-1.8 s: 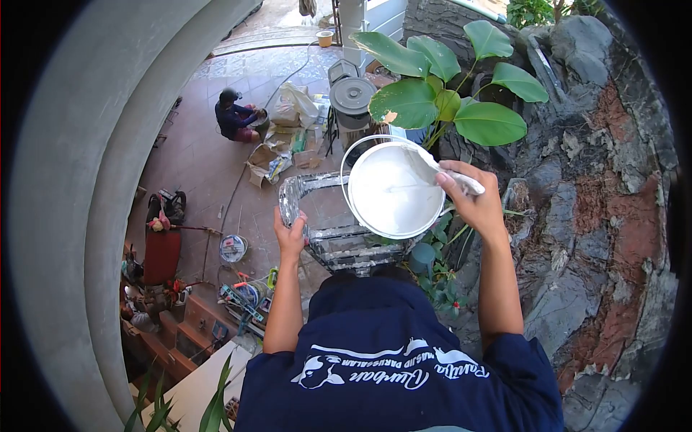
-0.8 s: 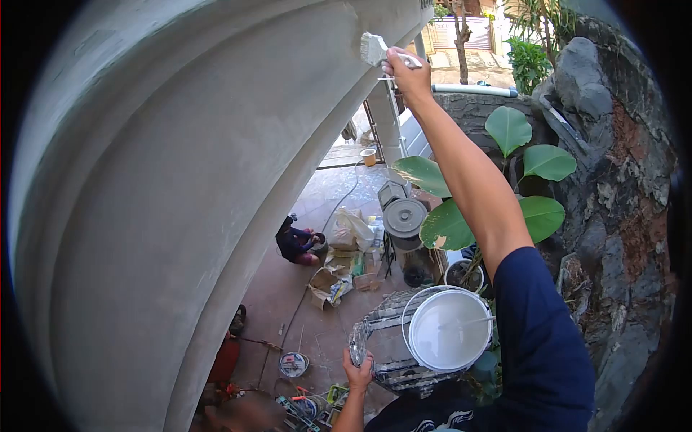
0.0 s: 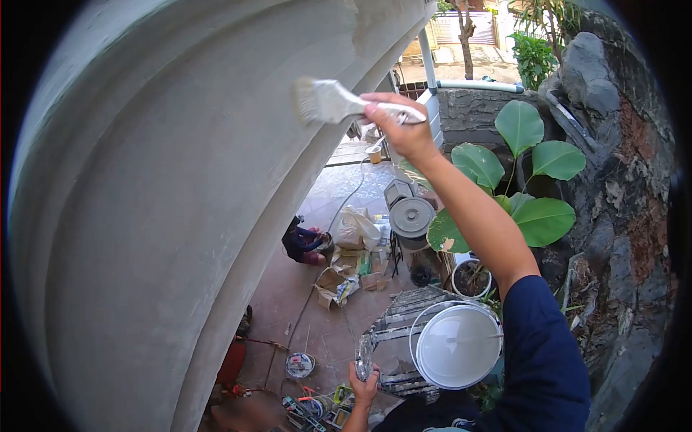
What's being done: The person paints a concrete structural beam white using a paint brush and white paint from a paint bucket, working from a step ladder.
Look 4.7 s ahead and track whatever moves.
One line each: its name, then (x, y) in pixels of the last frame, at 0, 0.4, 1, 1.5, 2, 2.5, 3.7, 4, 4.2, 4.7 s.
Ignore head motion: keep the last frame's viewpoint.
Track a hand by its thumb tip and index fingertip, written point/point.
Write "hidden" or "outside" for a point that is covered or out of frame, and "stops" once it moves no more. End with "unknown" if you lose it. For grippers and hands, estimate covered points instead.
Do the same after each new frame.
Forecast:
white paint brush: (355, 106) (381, 47) (310, 169) (375, 66) (265, 296) (367, 87) (144, 388) (300, 149) (381, 87) outside
white cigarette: (383, 75) (380, 74) hidden hidden (324, 328) (372, 119) hidden hidden hidden hidden
right hand: (368, 109)/(362, 100) (380, 49)/(386, 47) (328, 182)/(321, 165) (372, 72)/(379, 66) (294, 312)/(271, 287) (368, 90)/(370, 82) (164, 411)/(142, 396) (323, 141)/(315, 132) (391, 86)/(389, 79) outside

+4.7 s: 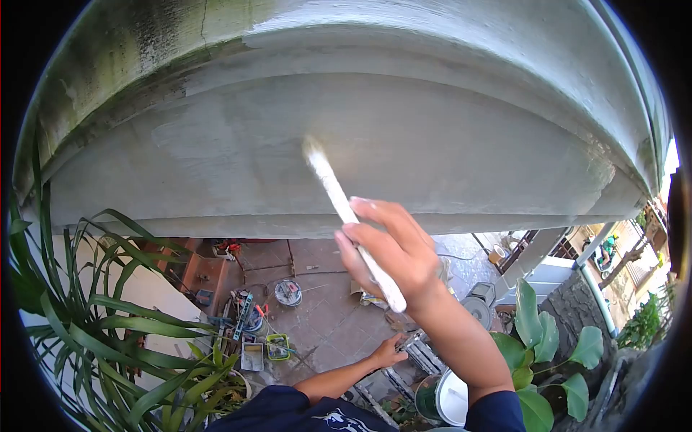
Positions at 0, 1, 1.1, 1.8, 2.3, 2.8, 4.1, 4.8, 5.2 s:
white paint brush: (349, 219) (347, 197) (457, 195) (320, 254) (521, 229) (503, 243) (463, 388) (521, 368) (508, 246)
right hand: (347, 236)/(353, 227) (339, 207)/(341, 191) (456, 206)/(463, 194) (319, 275)/(316, 261) (516, 231)/(519, 225) (500, 246)/(504, 242) (464, 388)/(466, 385) (522, 370)/(526, 364) (504, 256)/(513, 246)

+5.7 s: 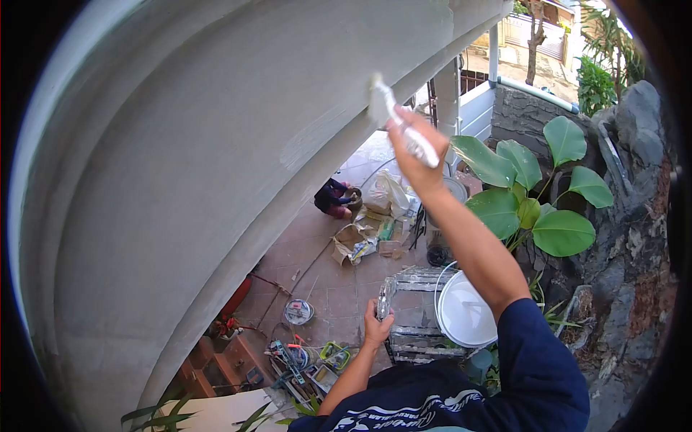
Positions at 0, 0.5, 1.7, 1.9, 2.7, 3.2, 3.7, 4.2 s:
white paint brush: (398, 119) (399, 128) (423, 88) (384, 171) (468, 306) (479, 298) (490, 301) (508, 187)
white cigarette: hidden hidden hidden (380, 209) (457, 285) (481, 311) (489, 313) (503, 218)
right hand: (393, 123)/(397, 112) (397, 135)/(400, 120) (419, 89)/(424, 79) (380, 178)/(377, 162) (467, 310)/(467, 302) (477, 299)/(476, 294) (489, 302)/(490, 295) (509, 191)/(509, 178)

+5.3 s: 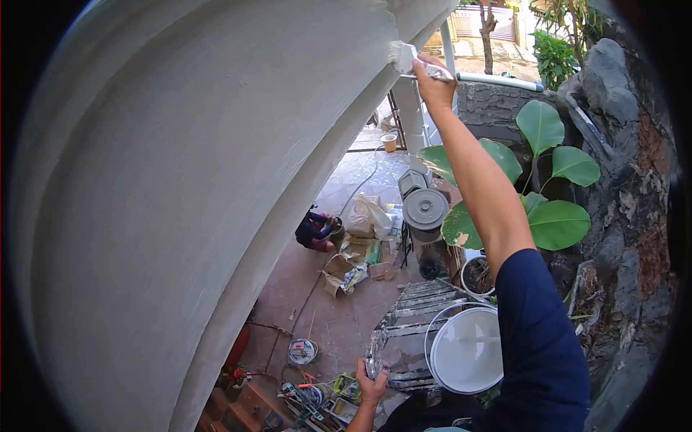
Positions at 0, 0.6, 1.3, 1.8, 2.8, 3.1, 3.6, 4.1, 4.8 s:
white paint brush: (417, 65) (408, 92) (406, 128) (384, 138) (361, 205) (420, 93) (306, 279) (414, 122) (267, 322)
white cigarette: (408, 77) hidden hidden hidden (380, 246) (409, 111) (320, 330) (406, 141) (298, 374)
right hand: (415, 62)/(418, 57) (419, 90)/(413, 90) (403, 134)/(404, 121) (379, 147)/(378, 131) (361, 221)/(361, 213) (413, 90)/(415, 91) (302, 297)/(304, 290) (412, 123)/(411, 118) (283, 339)/(274, 330)

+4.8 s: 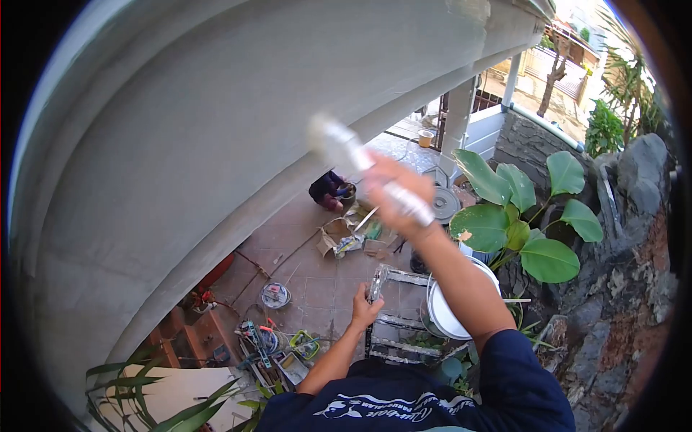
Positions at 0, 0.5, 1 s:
white paint brush: (365, 164) (267, 234) (413, 140)
white cigarette: (365, 219) (255, 285) (404, 173)
right hand: (368, 183)/(368, 171) (262, 250)/(258, 238) (412, 145)/(414, 135)

